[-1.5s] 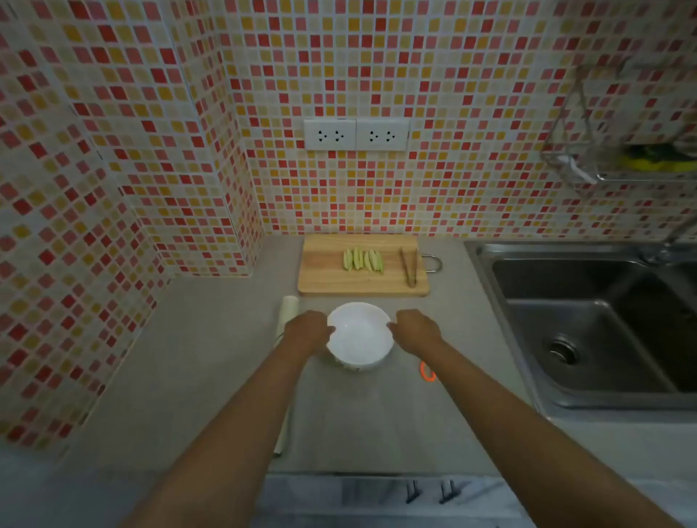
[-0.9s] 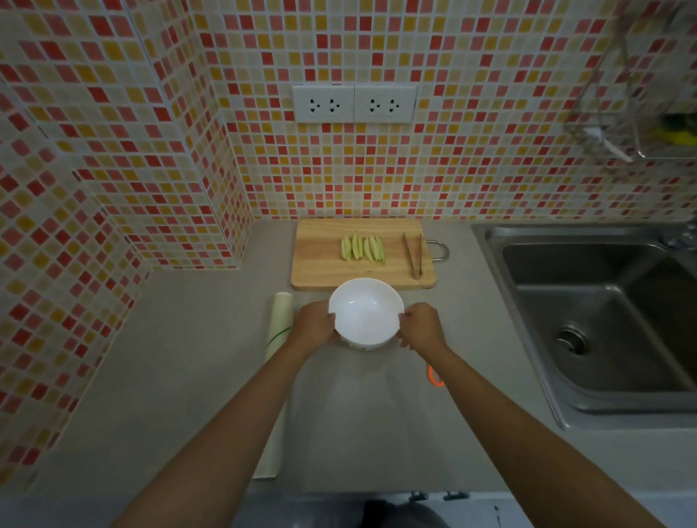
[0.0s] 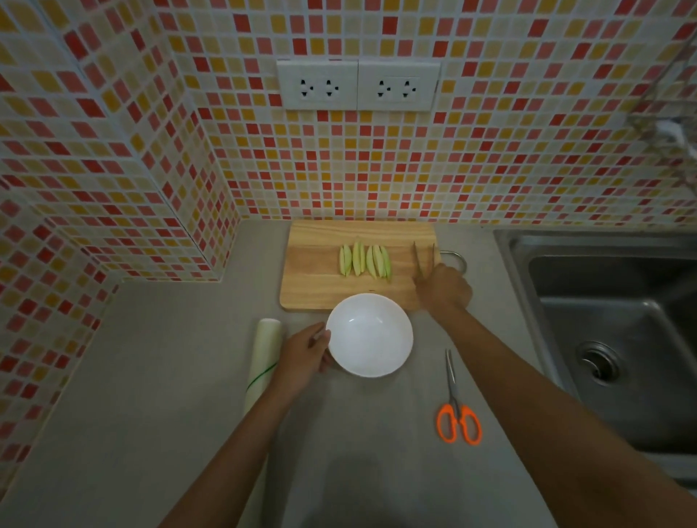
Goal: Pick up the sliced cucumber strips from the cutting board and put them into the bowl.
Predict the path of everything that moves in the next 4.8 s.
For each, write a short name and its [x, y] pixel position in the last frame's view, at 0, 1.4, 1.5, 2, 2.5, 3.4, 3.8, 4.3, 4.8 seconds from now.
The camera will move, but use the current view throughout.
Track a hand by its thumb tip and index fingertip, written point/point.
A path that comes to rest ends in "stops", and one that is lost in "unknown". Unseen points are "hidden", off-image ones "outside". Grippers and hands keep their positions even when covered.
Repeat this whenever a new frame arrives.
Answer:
metal tongs: [424, 262] [400, 327] [396, 357] [391, 280] [389, 268] [380, 279] [392, 284] [382, 334] [372, 266]
cucumber strip: [388, 262] [378, 296] [374, 330] [367, 348] stops
cucumber strip: [379, 260] [379, 260] [379, 260] [379, 260] [382, 252] [376, 345] stops
cucumber strip: [370, 261] [370, 261] [370, 261] [370, 261] [370, 261] [370, 261] [378, 257] [361, 347] [361, 347]
right hand: [414, 273]/[433, 279] [407, 344]/[425, 361] [405, 373]/[416, 391] [394, 290]/[404, 301] [396, 281]/[399, 287] [386, 287]/[394, 294] [399, 298]/[411, 320] [385, 348]/[397, 370] [379, 277]/[380, 285]

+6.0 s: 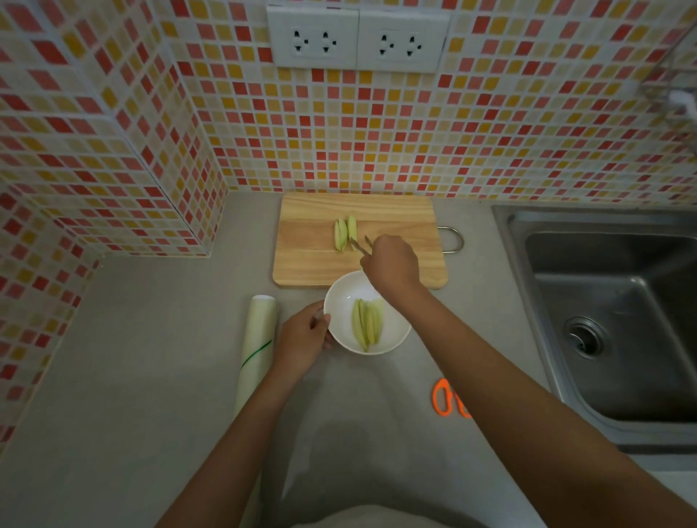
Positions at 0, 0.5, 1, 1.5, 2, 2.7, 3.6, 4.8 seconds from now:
metal tongs: [364, 248] [379, 253] [374, 322] [353, 243] [349, 240] [384, 335] [363, 244] [409, 236]
cucumber strip: [352, 230] [362, 228] [347, 318] [344, 325] stops
cucumber strip: [343, 233] [343, 233] [343, 233] [343, 233] [345, 229] [363, 311] hidden hidden
cucumber strip: [338, 236] [338, 236] [338, 236] [338, 236] [338, 236] [338, 236] [352, 228] hidden
right hand: [373, 258]/[375, 267] [390, 267]/[402, 281] [379, 332]/[390, 350] [361, 253]/[360, 257] [362, 252]/[355, 256] [390, 345]/[399, 364] [371, 259]/[378, 270] [412, 248]/[422, 257]

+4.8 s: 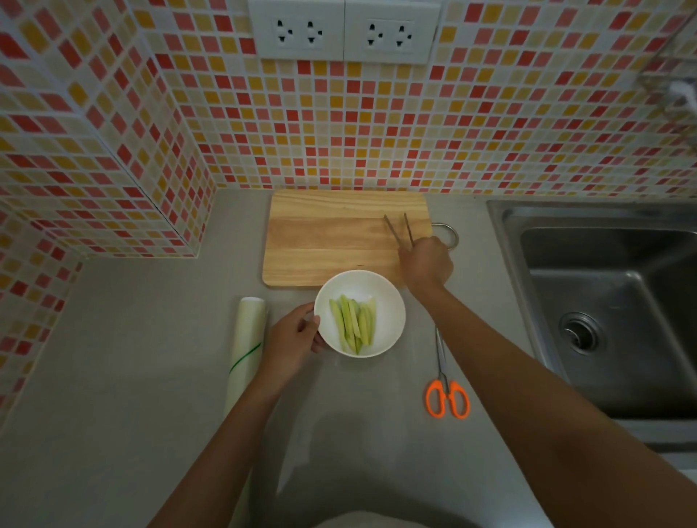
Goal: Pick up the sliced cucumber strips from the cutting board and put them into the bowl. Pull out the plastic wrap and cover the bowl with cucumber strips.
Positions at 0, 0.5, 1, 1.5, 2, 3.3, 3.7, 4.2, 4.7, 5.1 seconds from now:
white bowl: [359, 314] [359, 314] [361, 315] [360, 356] [359, 374] [363, 414] stops
roll of plastic wrap: [242, 389] [242, 389] [242, 389] [242, 389] [242, 389] [304, 373] [331, 375] [324, 354] [323, 323] [325, 313]
left hand: [315, 316]/[323, 303] [315, 316]/[323, 302] [314, 317]/[328, 319] [310, 354]/[327, 348] [306, 371]/[322, 366] [304, 341]/[310, 329] [330, 339]/[335, 331] [314, 310]/[333, 325] [311, 277]/[328, 299] [313, 266]/[326, 299]
right hand: [404, 247]/[415, 255] [397, 250]/[418, 248] [404, 305]/[407, 332] [410, 343]/[409, 374] [407, 358]/[406, 386] [337, 265]/[345, 282] [359, 254]/[361, 277] [351, 269]/[349, 300] [359, 286]/[356, 311] [363, 304]/[355, 342]

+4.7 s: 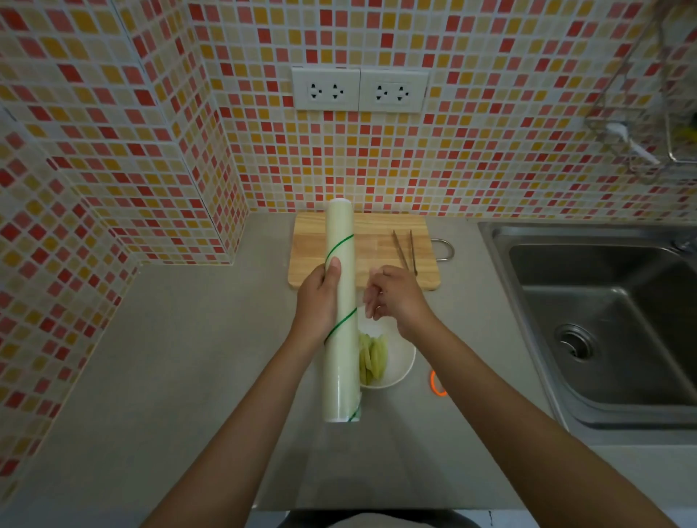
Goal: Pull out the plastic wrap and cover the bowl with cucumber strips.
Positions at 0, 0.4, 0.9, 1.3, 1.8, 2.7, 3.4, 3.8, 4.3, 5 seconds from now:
roll of plastic wrap: [341, 308] [342, 299] [346, 294] [347, 301] [354, 314] [346, 325] [341, 332] [331, 331] [322, 334] [319, 344]
left hand: [335, 257]/[347, 278] [337, 249]/[347, 275] [339, 246]/[347, 273] [339, 253]/[350, 279] [368, 266]/[367, 289] [380, 308]/[362, 305] [370, 308]/[353, 305] [347, 300]/[344, 305] [346, 305]/[330, 303] [334, 316]/[326, 313]
right hand: [372, 268]/[370, 286] [375, 280]/[369, 309] [371, 317]/[374, 350] [378, 339]/[382, 371] [388, 281]/[380, 303] [409, 292]/[395, 290] [427, 296]/[415, 297] [437, 297]/[424, 296] [440, 304]/[427, 307] [429, 318]/[419, 321]

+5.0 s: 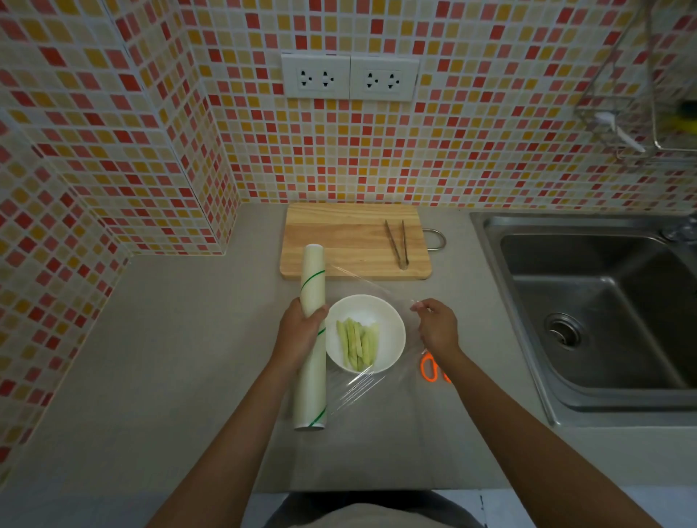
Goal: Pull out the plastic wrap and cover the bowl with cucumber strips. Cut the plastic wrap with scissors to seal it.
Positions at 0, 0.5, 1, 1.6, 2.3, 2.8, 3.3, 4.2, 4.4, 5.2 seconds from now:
roll of plastic wrap: [311, 333] [312, 334] [313, 335] [311, 334] [299, 339] stops
orange-handled scissors: [433, 358] [433, 358] [433, 358] [433, 358] [433, 358] [433, 358] [433, 358] [433, 358] [435, 359] [407, 370]
left hand: [325, 304]/[318, 302] [323, 304]/[315, 303] [324, 307]/[314, 303] [328, 301]/[319, 311] [317, 307]/[310, 315] [299, 307]/[301, 316] [297, 307]/[298, 312] [298, 308]/[301, 316] [298, 308]/[294, 312] [301, 307]/[293, 309]
right hand: [419, 306]/[409, 309] [415, 309]/[411, 310] [397, 310]/[389, 303] [401, 310]/[383, 306] [401, 310]/[384, 306] [401, 310]/[384, 307] [402, 311]/[384, 308] [427, 318]/[432, 330] [433, 362]/[445, 361] [405, 360]/[406, 383]

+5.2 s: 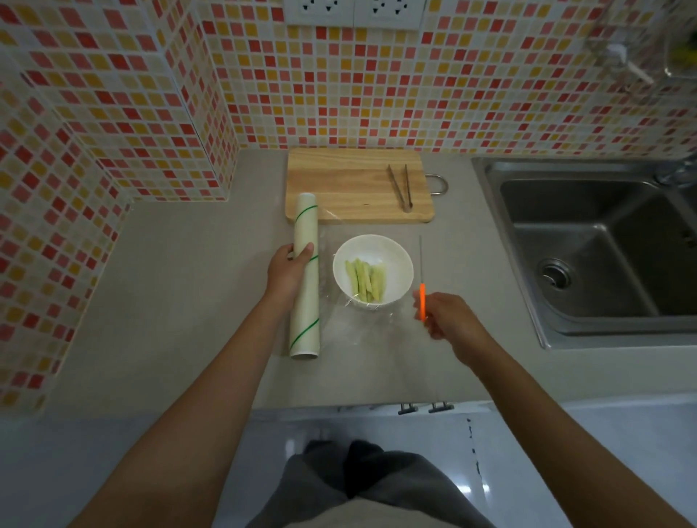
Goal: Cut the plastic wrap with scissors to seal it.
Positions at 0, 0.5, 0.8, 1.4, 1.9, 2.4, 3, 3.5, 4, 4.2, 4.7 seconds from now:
orange-handled scissors: [423, 285] [359, 392] [334, 365] [330, 344] [334, 341] [331, 320] [327, 295] [324, 276] [323, 260] [321, 254] [322, 236]
right hand: [414, 290]/[414, 310] [345, 383]/[352, 428] [324, 354]/[326, 401] [323, 337]/[322, 381] [327, 338]/[329, 374] [323, 315]/[330, 355] [319, 289]/[326, 323] [315, 268]/[322, 306] [314, 252]/[320, 290] [310, 244]/[318, 284] [311, 228]/[320, 262]

